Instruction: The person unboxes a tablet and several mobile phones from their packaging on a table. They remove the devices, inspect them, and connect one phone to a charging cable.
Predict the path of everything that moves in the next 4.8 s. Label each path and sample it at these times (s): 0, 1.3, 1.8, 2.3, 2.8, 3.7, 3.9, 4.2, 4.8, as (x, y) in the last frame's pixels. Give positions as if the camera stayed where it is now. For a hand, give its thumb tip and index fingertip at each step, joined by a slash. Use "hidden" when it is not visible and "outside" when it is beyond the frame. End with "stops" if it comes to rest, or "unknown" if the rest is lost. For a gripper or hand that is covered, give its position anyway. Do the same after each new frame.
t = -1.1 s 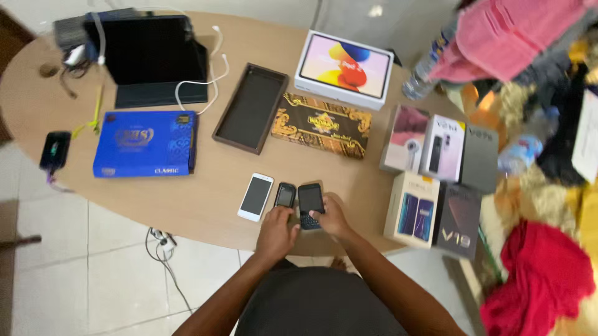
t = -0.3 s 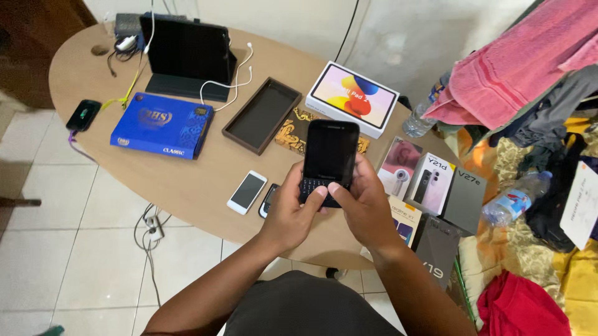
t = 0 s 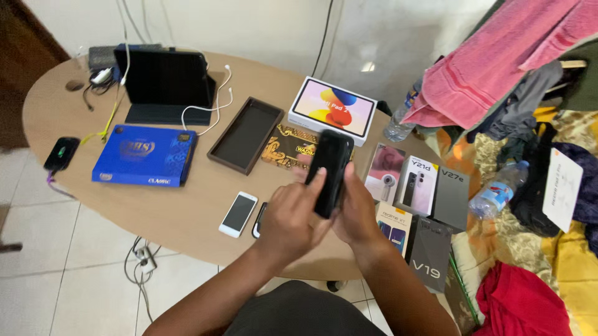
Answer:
black BlackBerry keyboard phone: (330, 173) (285, 166) (282, 171) (301, 211) (303, 215) (292, 215) stops
rounded black keypad phone: (260, 220) (260, 220) (260, 220) (260, 220) (255, 214) (307, 187) (305, 185) (304, 169) (304, 152)
left hand: (329, 207)/(323, 167) (274, 196)/(267, 173) (268, 196)/(263, 175) (287, 221)/(287, 204) (281, 222)/(277, 201) (275, 197)/(320, 170) (272, 197)/(316, 168) (286, 158)/(319, 154) (299, 154)/(300, 124)
right hand: (351, 164)/(320, 145) (293, 176)/(299, 150) (287, 179)/(296, 159) (304, 220)/(312, 211) (306, 221)/(319, 208) (299, 197)/(331, 176) (299, 199)/(329, 175) (318, 150)/(327, 134) (311, 165)/(316, 130)

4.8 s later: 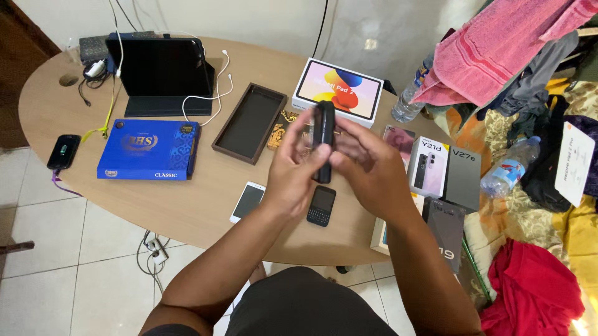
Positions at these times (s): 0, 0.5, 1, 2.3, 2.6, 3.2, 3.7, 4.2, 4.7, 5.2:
rounded black keypad phone: (323, 142) (331, 136) (325, 133) (301, 159) (292, 161) (290, 174) (303, 169) (306, 176) (290, 167) (287, 164)
left hand: (321, 145)/(318, 112) (346, 173)/(312, 115) (316, 155)/(317, 135) (292, 160)/(317, 154) (277, 160)/(314, 153) (267, 179)/(308, 172) (310, 203)/(303, 147) (309, 212)/(306, 151) (270, 170)/(305, 153) (281, 159)/(300, 147)
right hand: (334, 156)/(337, 117) (349, 139)/(346, 105) (339, 125)/(332, 107) (305, 208)/(302, 127) (300, 212)/(300, 122) (299, 217)/(303, 141) (297, 214)/(320, 125) (312, 202)/(322, 142) (350, 148)/(333, 117) (357, 133)/(331, 110)

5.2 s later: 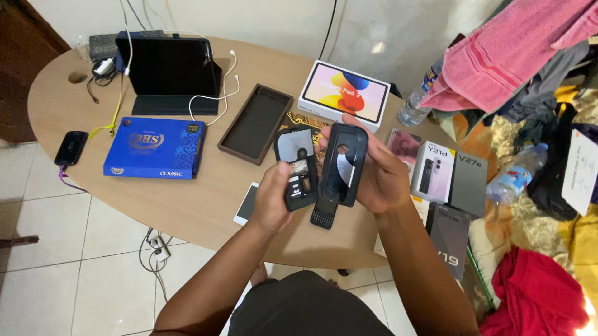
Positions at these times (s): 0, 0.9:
black BlackBerry keyboard phone: (324, 213) (329, 199)
rounded black keypad phone: (297, 168) (295, 187)
black phone back cover: (343, 164) (309, 195)
left hand: (292, 163)/(311, 151) (300, 202)/(295, 193)
right hand: (370, 139)/(344, 115) (326, 226)/(327, 200)

